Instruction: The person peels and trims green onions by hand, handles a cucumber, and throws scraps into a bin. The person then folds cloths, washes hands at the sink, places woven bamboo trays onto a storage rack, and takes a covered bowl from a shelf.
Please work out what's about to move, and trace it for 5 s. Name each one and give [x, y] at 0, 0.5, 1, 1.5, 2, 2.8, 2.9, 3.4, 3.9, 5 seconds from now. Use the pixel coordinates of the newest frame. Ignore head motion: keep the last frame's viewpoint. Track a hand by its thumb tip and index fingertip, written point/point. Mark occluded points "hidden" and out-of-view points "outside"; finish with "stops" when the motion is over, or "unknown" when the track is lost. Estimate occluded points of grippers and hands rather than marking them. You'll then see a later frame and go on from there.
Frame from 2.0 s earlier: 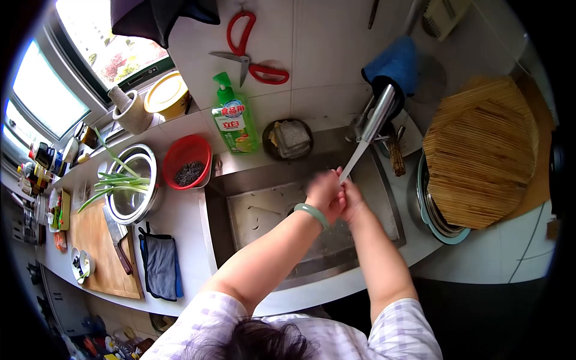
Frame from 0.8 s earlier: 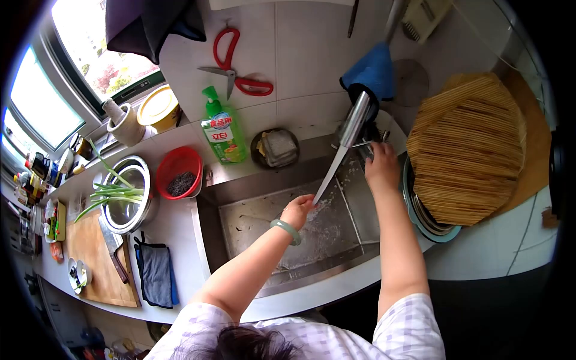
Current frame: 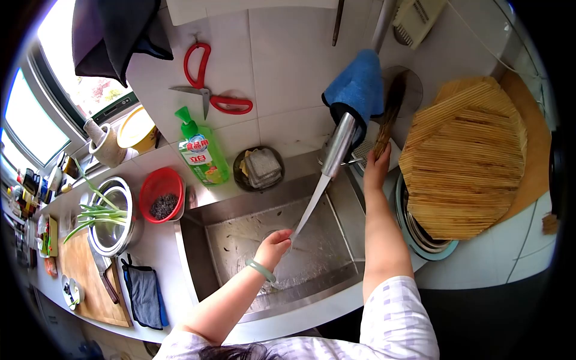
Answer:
blue and gray hand towel: [356, 88] [356, 88] [356, 88] [356, 88] [356, 88] [175, 300] [180, 293] [175, 306] [271, 338] [331, 52]
left hand: [290, 241]/[291, 232] [299, 206]/[308, 216] [288, 246]/[288, 230] [275, 264]/[282, 260] [248, 282]/[253, 269] [167, 310]/[176, 293] [160, 292]/[169, 278] [144, 316]/[162, 285] outside/[217, 342] [242, 348]/[234, 326]
right hand: [372, 152]/[387, 141] [331, 199]/[324, 200] [366, 148]/[361, 152] [302, 245]/[299, 239] [372, 149]/[371, 143] [129, 343]/[124, 319] [170, 331]/[140, 292] [134, 358]/[116, 314] [238, 346]/[245, 334] [332, 35]/[361, 40]

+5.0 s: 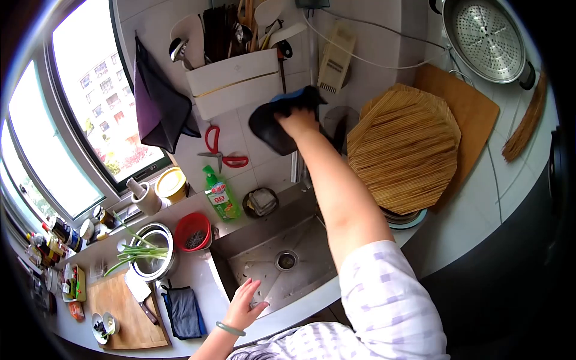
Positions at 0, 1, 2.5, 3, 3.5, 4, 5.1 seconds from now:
blue and gray hand towel: [283, 119] [301, 141] hidden hidden hidden hidden hidden
stack of octagonal bamboo trays: [403, 151] [400, 151] [385, 142] [133, 312] hidden hidden hidden
left hand: [267, 304]/[259, 283] [308, 276]/[304, 252] [327, 219]/[301, 180] outside unknown
right hand: [276, 115]/[293, 110] [450, 177]/[452, 183] [480, 179]/[467, 170] [194, 314]/[192, 288] outside unknown

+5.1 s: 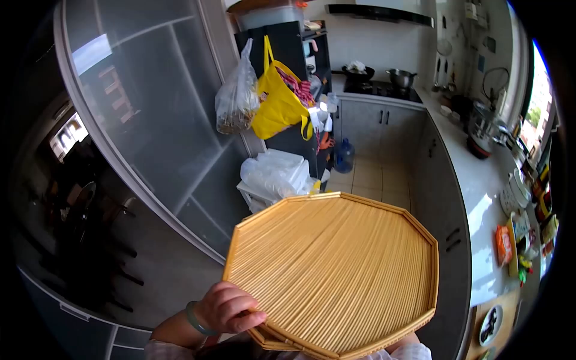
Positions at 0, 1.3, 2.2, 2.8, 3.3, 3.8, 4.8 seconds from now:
stack of octagonal bamboo trays: [333, 274] [389, 56] [395, 56] [375, 34] outside outside outside
left hand: [257, 314]/[266, 316] [382, 73]/[389, 67] [413, 67]/[412, 61] [413, 55]/[414, 38] [379, 1]/outside outside outside
right hand: [436, 277]/[432, 265] [444, 68]/[443, 65] [367, 21]/[363, 16] outside outside outside outside

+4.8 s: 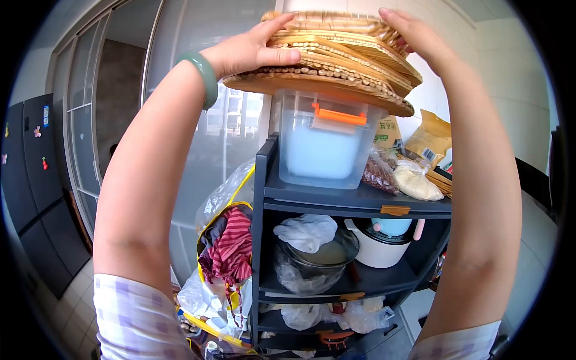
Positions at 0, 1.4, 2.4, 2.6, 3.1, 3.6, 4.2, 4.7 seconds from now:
white cloth: [306, 231] [306, 231] [306, 231] [306, 231] [306, 231] [306, 231] [320, 228] [356, 268]
left hand: [297, 53]/[287, 24] [320, 287]/[328, 278] [300, 306]/[297, 306] [298, 299]/[296, 298] [309, 315]/[305, 307] [301, 320]/[304, 307] [316, 239]/[310, 224] [344, 266]/[339, 260]
right hand: [378, 15]/[384, 17] [360, 311]/[361, 303] [352, 357]/[351, 354] [352, 353]/[350, 350] [351, 333]/[350, 331] [404, 340]/[408, 344] [423, 316]/[426, 310] [364, 302]/[397, 266]

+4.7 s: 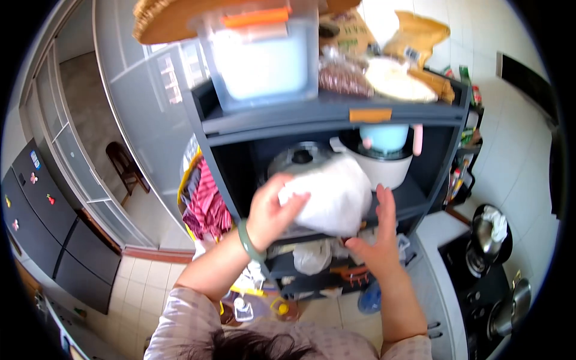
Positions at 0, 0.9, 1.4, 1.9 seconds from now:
white cloth: [329, 196] [320, 204] [344, 197] [471, 5]
left hand: [307, 196]/[301, 188] [306, 213]/[316, 202] [312, 229]/[319, 179] [248, 205]/[251, 187]
right hand: [345, 242]/[385, 188] [319, 248]/[324, 216] [343, 212]/[354, 173] unknown

